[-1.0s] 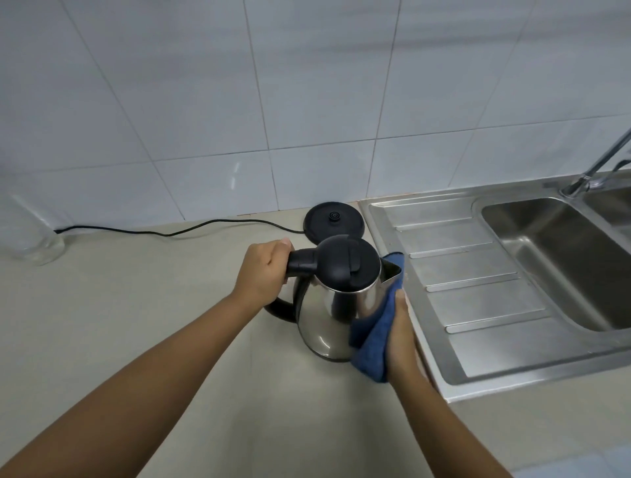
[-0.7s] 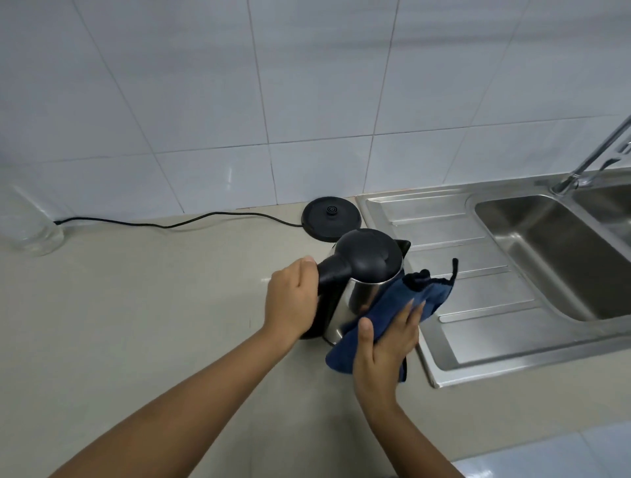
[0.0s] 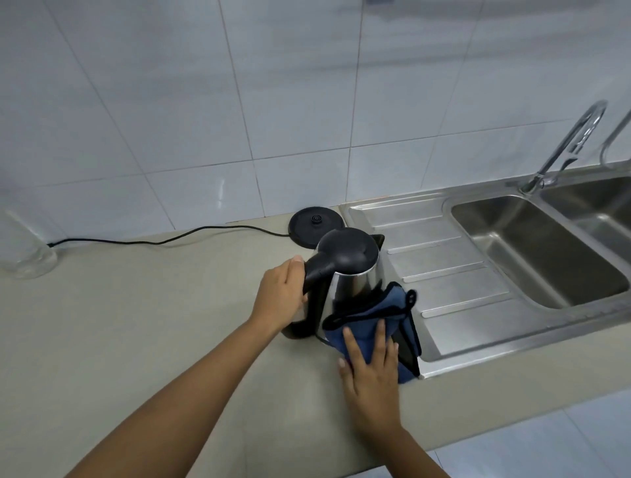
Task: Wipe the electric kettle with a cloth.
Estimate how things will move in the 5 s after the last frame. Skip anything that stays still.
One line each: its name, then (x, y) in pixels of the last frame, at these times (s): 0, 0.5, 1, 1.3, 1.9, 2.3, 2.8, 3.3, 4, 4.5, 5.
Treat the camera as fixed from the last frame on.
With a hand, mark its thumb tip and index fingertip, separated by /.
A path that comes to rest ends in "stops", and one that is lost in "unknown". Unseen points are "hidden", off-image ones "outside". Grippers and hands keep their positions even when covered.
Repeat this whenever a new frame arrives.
steel electric kettle with black lid and handle: (345, 284) (344, 282) (324, 281) (327, 280) (326, 276) (324, 274) (308, 276) (314, 277) stops
blue cloth with black trim: (375, 328) (384, 272) (370, 275) (363, 276) (368, 305) (363, 261) (359, 261) (357, 248) (336, 229) (363, 266) (352, 300)
left hand: (294, 258)/(297, 282) (287, 265)/(296, 286) (254, 229)/(270, 247) (300, 258)/(263, 248) (300, 244)/(286, 224) (299, 215)/(316, 228) (279, 222)/(303, 229) (277, 221)/(304, 225) (277, 221)/(302, 229) (274, 224)/(301, 226) (277, 228)/(302, 228)
right hand: (338, 356)/(341, 322) (389, 245)/(377, 237) unknown

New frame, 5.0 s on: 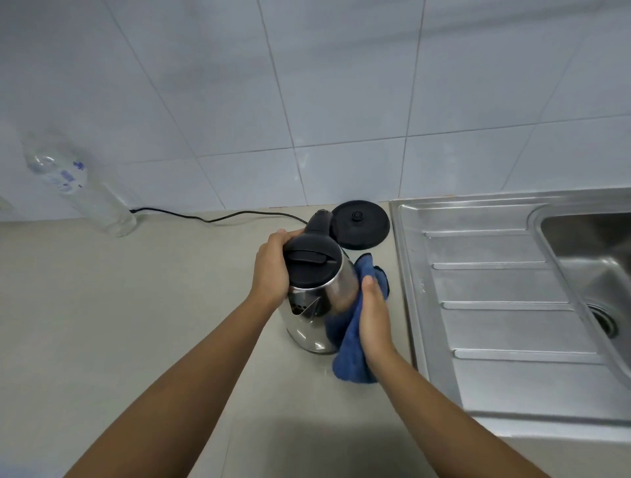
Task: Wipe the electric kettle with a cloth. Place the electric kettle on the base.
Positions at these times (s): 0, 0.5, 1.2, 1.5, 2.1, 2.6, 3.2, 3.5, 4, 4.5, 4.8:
steel electric kettle with black lid and handle: (318, 292) (317, 293) (309, 302) (306, 305) (302, 307) (302, 299) (303, 290) (306, 288) (298, 260) (342, 199) (346, 186)
blue cloth with black trim: (358, 323) (357, 306) (367, 346) (421, 321) (421, 339) (413, 339) stops
left hand: (282, 233)/(314, 235) (287, 236)/(313, 238) (275, 245)/(303, 244) (279, 246)/(303, 250) (276, 247)/(300, 251) (294, 217)/(303, 202) (295, 218)/(296, 211) (299, 217)/(302, 212) (274, 183)/(275, 186) (295, 137)/(290, 155) (299, 136)/(292, 151)
right hand: (364, 275)/(355, 278) (361, 264)/(352, 248) (380, 320)/(386, 311) (404, 308)/(413, 278) (372, 334)/(380, 301) (288, 328)/(354, 299) (301, 312)/(351, 291) (303, 307)/(353, 296) (311, 281)/(349, 257) (385, 189)/(374, 188) (387, 173)/(371, 177)

